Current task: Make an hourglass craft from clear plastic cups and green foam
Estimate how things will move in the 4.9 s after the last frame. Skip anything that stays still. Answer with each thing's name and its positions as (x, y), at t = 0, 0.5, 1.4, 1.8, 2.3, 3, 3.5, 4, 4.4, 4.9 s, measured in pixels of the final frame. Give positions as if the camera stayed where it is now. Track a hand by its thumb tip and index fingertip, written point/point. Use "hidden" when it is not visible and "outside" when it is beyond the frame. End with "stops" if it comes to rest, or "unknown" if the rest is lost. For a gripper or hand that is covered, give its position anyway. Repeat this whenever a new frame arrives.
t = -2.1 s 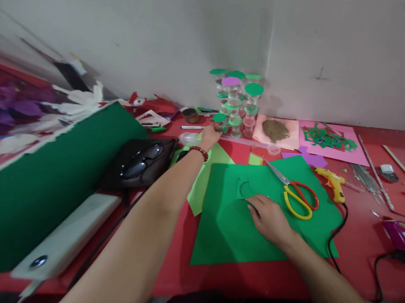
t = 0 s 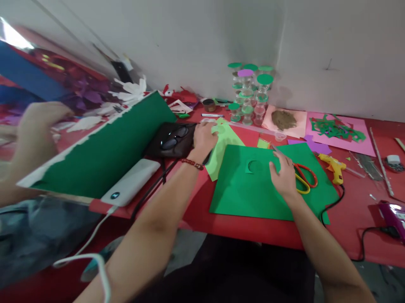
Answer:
small clear plastic cup: hidden hidden hidden hidden (229, 120) (259, 168) (259, 166) (236, 147) (242, 150) (261, 169)
small clear plastic cup: hidden hidden hidden hidden hidden hidden (265, 167) (263, 170) (246, 140) (246, 140)
left hand: (215, 133)/(216, 125) (216, 130)/(216, 119) (236, 138)/(248, 137) (234, 128)/(233, 117) (232, 123)/(233, 114) (260, 157)/(262, 159) (262, 162)/(260, 159) (230, 140)/(232, 144) (236, 144)/(241, 147) (265, 168)/(267, 159)
right hand: (271, 161)/(271, 153) (270, 164)/(269, 155) (269, 165)/(265, 158) (267, 166)/(263, 161) (266, 167)/(260, 164) (264, 164)/(264, 164) (266, 163)/(267, 165) (264, 169)/(270, 171) (262, 164)/(266, 157) (265, 166)/(263, 164)

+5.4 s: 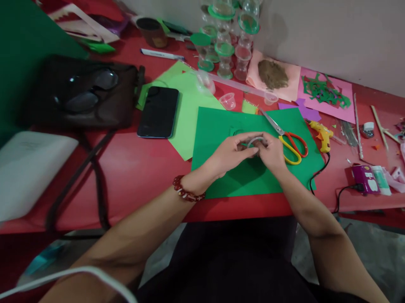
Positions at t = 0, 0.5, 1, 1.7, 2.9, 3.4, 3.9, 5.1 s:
scissors with red and yellow handles: (287, 140) (287, 140) (287, 140) (287, 140) (290, 116) (260, 145) (252, 148) (252, 147)
small clear plastic cup: (254, 144) (255, 142) (249, 134) (250, 133) (218, 109) (222, 110) (223, 110) (226, 115)
left hand: (257, 150)/(264, 135) (254, 133)/(259, 132) (244, 127)/(252, 121) (245, 126)/(247, 129) (209, 95)/(212, 101) (213, 96)/(223, 101) (210, 94)/(224, 99) (213, 99)/(225, 102)
right hand: (252, 141)/(252, 144) (252, 140)/(247, 138) (258, 129)/(249, 126) (256, 130)/(247, 126) (282, 133)/(286, 109) (277, 151)/(244, 143) (268, 145)/(233, 146) (264, 138)/(236, 146)

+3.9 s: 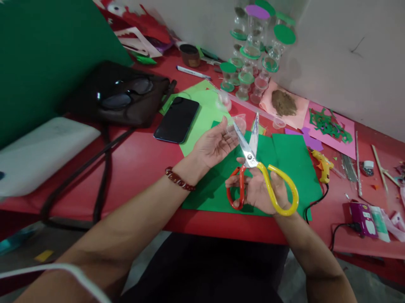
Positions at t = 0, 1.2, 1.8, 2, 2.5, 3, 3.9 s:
left hand: (227, 114)/(238, 118) (228, 118)/(238, 121) (229, 118)/(237, 124) (230, 119)/(236, 124) (230, 119)/(239, 124) (229, 119)/(239, 123) (237, 129)/(241, 127)
right hand: (271, 169)/(237, 163) (268, 161)/(240, 163) (267, 159)/(240, 162) (268, 159)/(240, 162) (266, 158)/(240, 163) (266, 158)/(240, 163) (262, 162)/(241, 165)

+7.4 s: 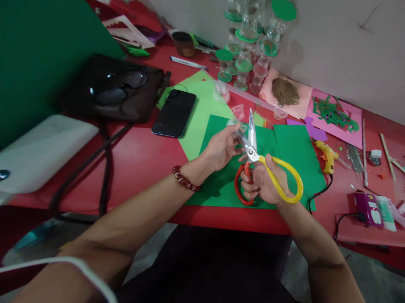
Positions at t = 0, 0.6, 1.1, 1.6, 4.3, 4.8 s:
left hand: (242, 122)/(243, 132) (242, 123)/(244, 132) (240, 124)/(244, 132) (237, 120)/(246, 127) (234, 109)/(246, 124) (239, 115)/(239, 129)
right hand: (260, 149)/(241, 162) (265, 148)/(242, 160) (266, 148)/(244, 161) (270, 144)/(246, 158) (270, 146)/(244, 161) (246, 161)/(239, 166)

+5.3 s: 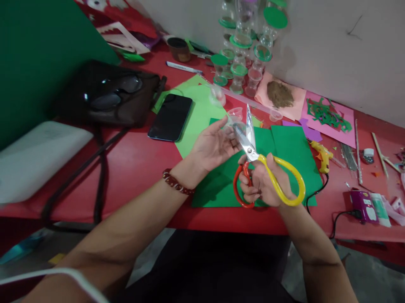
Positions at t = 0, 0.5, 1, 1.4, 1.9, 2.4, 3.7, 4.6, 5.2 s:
scissors with red and yellow handles: (256, 161) (250, 169) (257, 162) (252, 167) (257, 162) (256, 160) (274, 147) (265, 154) (264, 154)
small clear plastic cup: (234, 129) (230, 135) (235, 129) (231, 131) (235, 129) hidden (229, 122) (226, 120) (219, 115)
left hand: (228, 113)/(238, 122) (236, 121)/(235, 131) (234, 118)/(237, 123) (235, 121)/(231, 130) (235, 119)/(235, 124) unknown
right hand: (264, 151)/(241, 164) (246, 164)/(237, 171) (263, 154)/(243, 165) (249, 163)/(238, 167) (262, 155)/(242, 165) (261, 156)/(245, 165) (266, 156)/(277, 141) (261, 159)/(265, 143) (261, 159)/(266, 144)

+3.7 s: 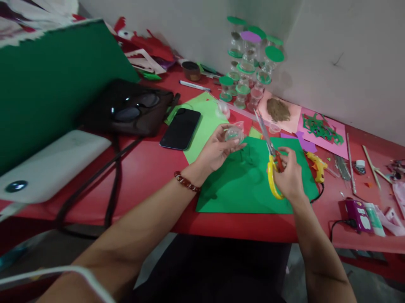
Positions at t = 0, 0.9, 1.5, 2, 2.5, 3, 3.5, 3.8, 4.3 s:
scissors with red and yellow handles: (273, 157) (265, 164) (264, 164) (264, 164) (263, 165) stops
small clear plastic cup: (234, 135) (230, 133) (225, 129) (224, 128) (223, 128) (224, 125) (226, 126) (226, 129) (224, 132)
left hand: (241, 142)/(233, 130) (230, 131)/(226, 123) (227, 129)/(218, 120) (226, 129)/(217, 120) (226, 130)/(217, 120) (228, 130)/(216, 118) (231, 133)/(217, 121) (230, 133)/(216, 121) (226, 131)/(217, 123)
right hand: (266, 166)/(275, 152) (261, 168)/(264, 154) (261, 169)/(265, 154) (261, 169)/(265, 155) (260, 170)/(264, 156) (258, 170)/(261, 157) (255, 171)/(256, 159) (256, 170)/(258, 158) (255, 169)/(260, 158)

